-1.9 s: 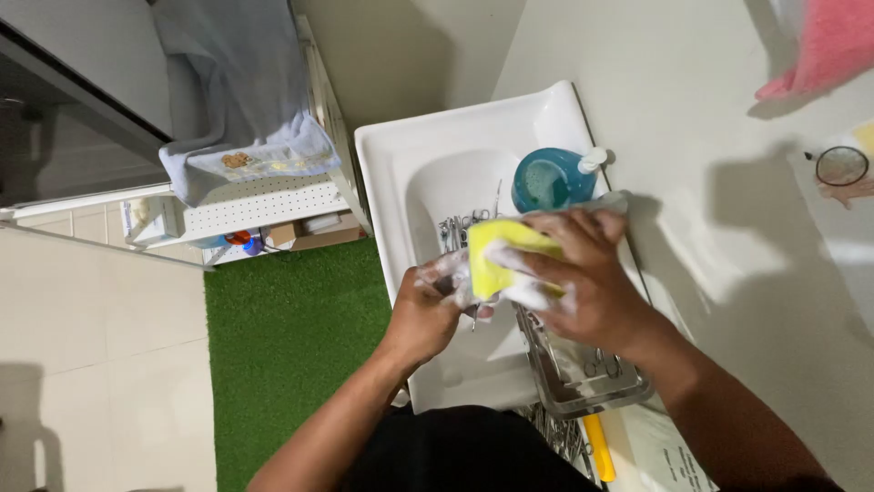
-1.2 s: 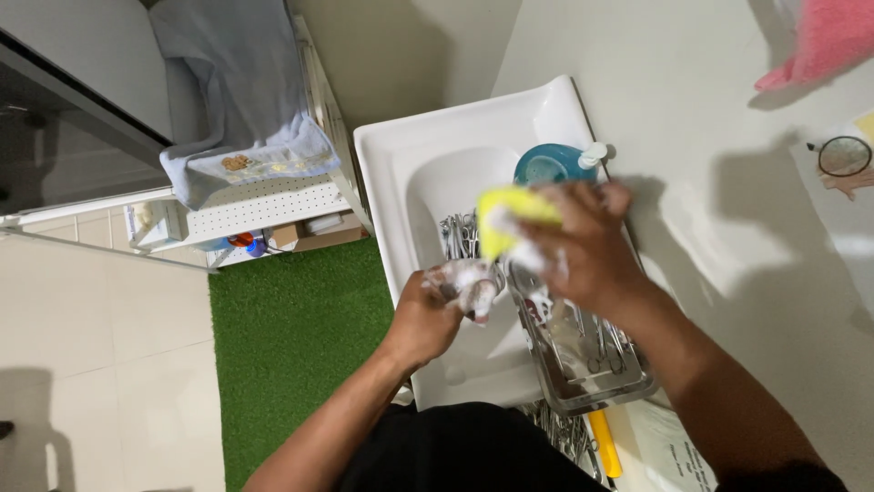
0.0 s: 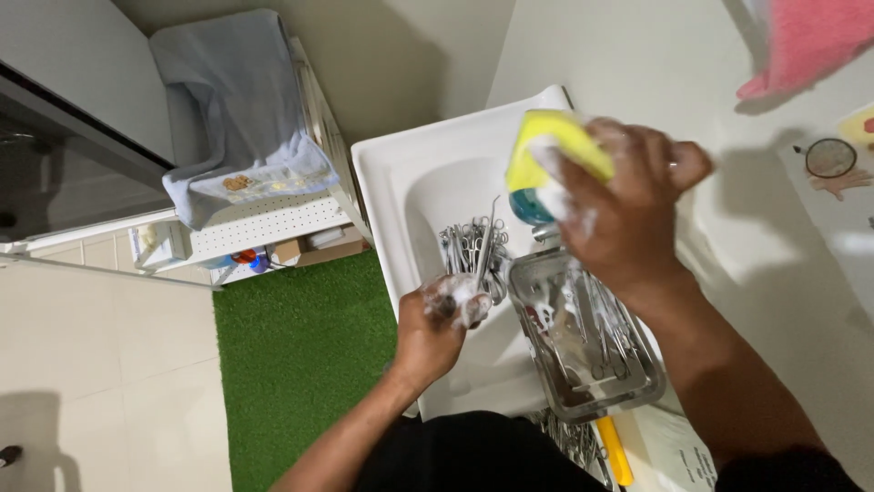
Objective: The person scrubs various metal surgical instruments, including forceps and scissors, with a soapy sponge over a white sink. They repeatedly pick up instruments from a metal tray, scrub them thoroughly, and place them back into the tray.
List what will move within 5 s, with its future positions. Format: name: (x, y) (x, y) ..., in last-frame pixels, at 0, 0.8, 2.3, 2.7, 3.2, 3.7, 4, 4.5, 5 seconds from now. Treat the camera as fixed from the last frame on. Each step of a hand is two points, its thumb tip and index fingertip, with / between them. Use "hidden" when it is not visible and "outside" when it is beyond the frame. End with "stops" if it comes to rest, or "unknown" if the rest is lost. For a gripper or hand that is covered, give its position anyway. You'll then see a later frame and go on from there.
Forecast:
yellow and green sponge: (553, 150) (527, 224) (531, 182) (527, 178) (542, 165) (523, 195) (526, 218) (555, 219) (534, 285)
thin hooked metal probe: (485, 257) (476, 260) (488, 273) (488, 264) (492, 265) (493, 267) (496, 271) (483, 253) (434, 226)
left hand: (473, 304)/(476, 286) (474, 306)/(479, 287) (475, 317)/(483, 296) (481, 316)/(490, 290) (479, 318)/(497, 300) (476, 327)/(500, 301) (481, 327)/(500, 302) (475, 311)/(496, 292) (456, 258)/(468, 247)
right hand: (573, 185)/(550, 151) (526, 275)/(519, 208) (539, 229)/(516, 169) (549, 214)/(516, 179) (562, 196)/(541, 157) (520, 209)/(507, 208) (516, 258)/(542, 184) (523, 246)/(561, 172) (566, 292)/(521, 235)

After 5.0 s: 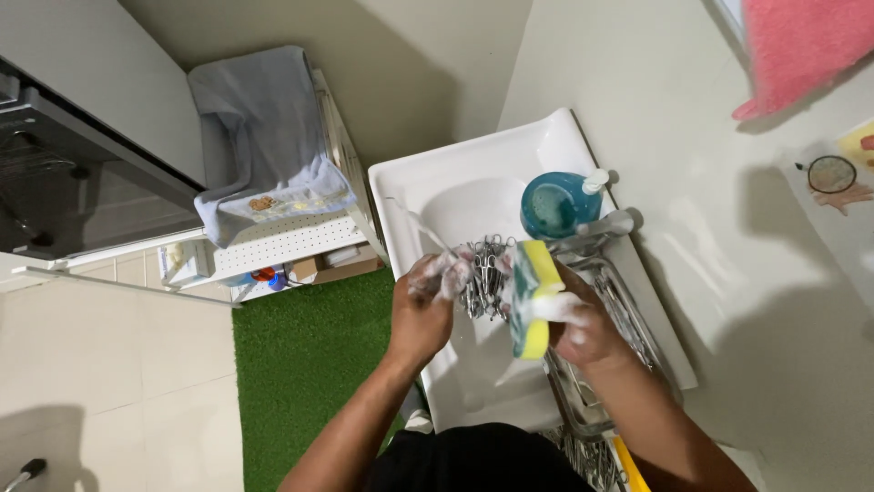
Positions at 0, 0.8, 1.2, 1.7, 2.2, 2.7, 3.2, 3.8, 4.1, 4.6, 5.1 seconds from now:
yellow and green sponge: (533, 298) (520, 313) (561, 276) (538, 252) (519, 283) (537, 304) (504, 288) (520, 241) (509, 249) (516, 261) (501, 294)
thin hooked metal probe: (436, 242) (435, 251) (480, 257) (489, 257) (474, 278) (477, 288) (473, 311) (475, 291) (481, 299) (482, 276) (487, 266)
left hand: (457, 273)/(469, 262) (460, 269)/(474, 257) (430, 280)/(442, 282) (454, 305)/(473, 308) (452, 338)/(477, 314) (463, 346)/(471, 316) (469, 346)/(475, 321) (463, 350)/(474, 318) (467, 346)/(476, 315) (474, 317)/(487, 305) (474, 316)/(486, 305)
right hand: (562, 305)/(520, 250) (529, 347)/(493, 271) (581, 301)/(537, 236) (560, 272)/(523, 217) (533, 303)/(505, 267) (571, 304)/(556, 262) (515, 326)/(505, 266) (521, 284)/(517, 226) (532, 280)/(503, 246) (519, 296)/(521, 228) (520, 327)/(499, 284)

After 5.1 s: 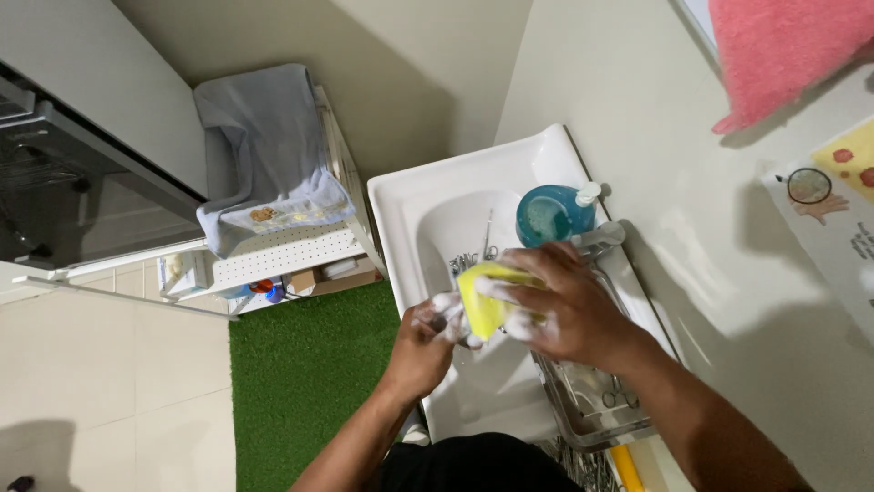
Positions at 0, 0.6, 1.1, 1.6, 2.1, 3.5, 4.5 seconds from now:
yellow and green sponge: (493, 297) (504, 284) (553, 273) (530, 243) (533, 251) (585, 219) (633, 313)
thin hooked metal probe: (481, 271) (477, 305) (488, 289) (489, 295) (496, 297) (463, 279) hidden
left hand: (467, 319)/(479, 308) (471, 329)/(477, 309) (472, 332)/(483, 312) (472, 335)/(483, 306) (479, 335)/(491, 317) (462, 310)/(466, 299) (512, 313)/(514, 311)
right hand: (512, 330)/(491, 287) (514, 323)/(491, 261) (606, 284)/(543, 231) (531, 285)/(540, 233) (548, 280)/(539, 231) (576, 258)/(595, 208) (633, 337)/(648, 298)

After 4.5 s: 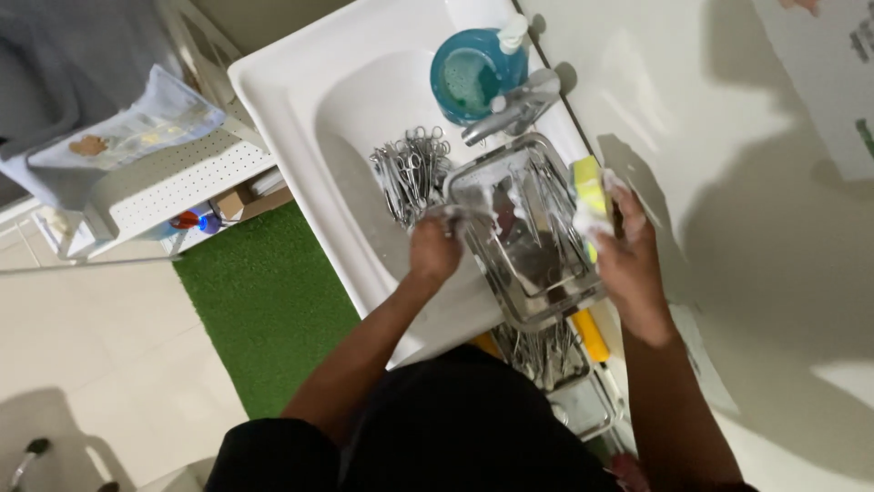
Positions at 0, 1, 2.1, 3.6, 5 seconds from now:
yellow and green sponge: (590, 205) (567, 209) (454, 186) (585, 105) (527, 132)
thin hooked metal probe: hidden hidden (371, 208) (433, 155) (467, 174)
left hand: (460, 220)/(462, 217) (539, 193)/(497, 186) (381, 251)/(384, 201) (439, 160)/(441, 147) (431, 187)/(435, 168)
right hand: (590, 233)/(607, 183) (570, 247)/(587, 199) (472, 226)/(469, 166) (599, 118)/(575, 97) (536, 136)/(519, 98)

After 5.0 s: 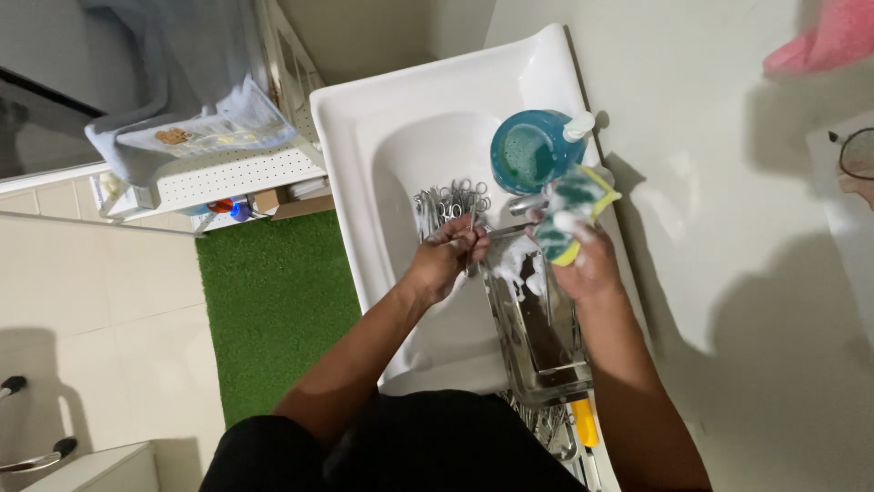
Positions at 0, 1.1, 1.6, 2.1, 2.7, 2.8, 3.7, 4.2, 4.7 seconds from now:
yellow and green sponge: (574, 215) (439, 273) (422, 273) (469, 180) (479, 156) (448, 215) (484, 176) (473, 235) (455, 230)
thin hooked metal probe: (503, 231) (430, 237) (430, 231) (425, 255) (430, 247) (420, 262) (435, 248) (425, 241) (424, 276)
left hand: (466, 236)/(473, 219) (407, 301)/(421, 273) (397, 307)/(414, 289) (404, 304)/(418, 285) (408, 305)/(422, 298) (405, 297)/(417, 289) (407, 306)/(418, 281) (407, 290)/(425, 281) (412, 299)/(426, 296)
right hand: (582, 221)/(571, 182) (452, 318)/(436, 253) (440, 314)/(415, 284) (478, 238)/(456, 207) (489, 212)/(469, 168) (470, 244)/(459, 191) (486, 223)/(479, 169) (489, 280)/(503, 190) (468, 277)/(442, 232)

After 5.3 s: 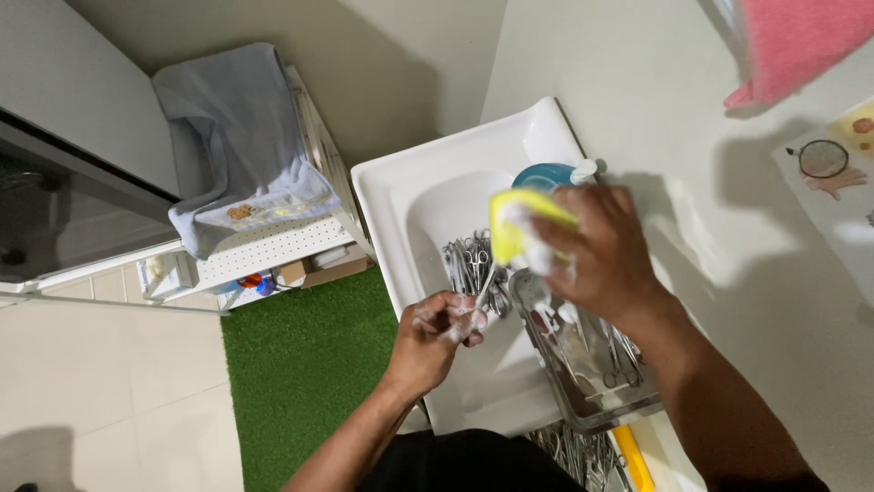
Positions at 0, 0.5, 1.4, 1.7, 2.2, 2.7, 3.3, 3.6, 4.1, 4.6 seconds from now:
yellow and green sponge: (527, 225) (544, 234) (551, 253) (543, 253) (564, 224) (520, 262) (570, 224) (558, 267) (555, 217) (527, 224)
thin hooked metal probe: (485, 287) (495, 289) (495, 301) (498, 299) (493, 280) (482, 300) (491, 286) (495, 293) (502, 285) (493, 279)
left hand: (475, 317)/(477, 313) (479, 325)/(492, 306) (476, 338)/(492, 316) (474, 335)/(490, 309) (474, 323)/(487, 305) (478, 325)/(490, 319) (476, 323)/(493, 315) (479, 329)/(500, 312) (478, 333)/(497, 322) (480, 326)/(500, 309)
right hand: (533, 267)/(517, 225) (549, 262)/(541, 192) (550, 279)/(548, 228) (547, 281)/(542, 231) (552, 227)/(574, 206) (527, 275)/(525, 240) (589, 229)/(593, 185) (600, 261)/(581, 191) (573, 214)/(566, 185) (544, 247)/(536, 203)

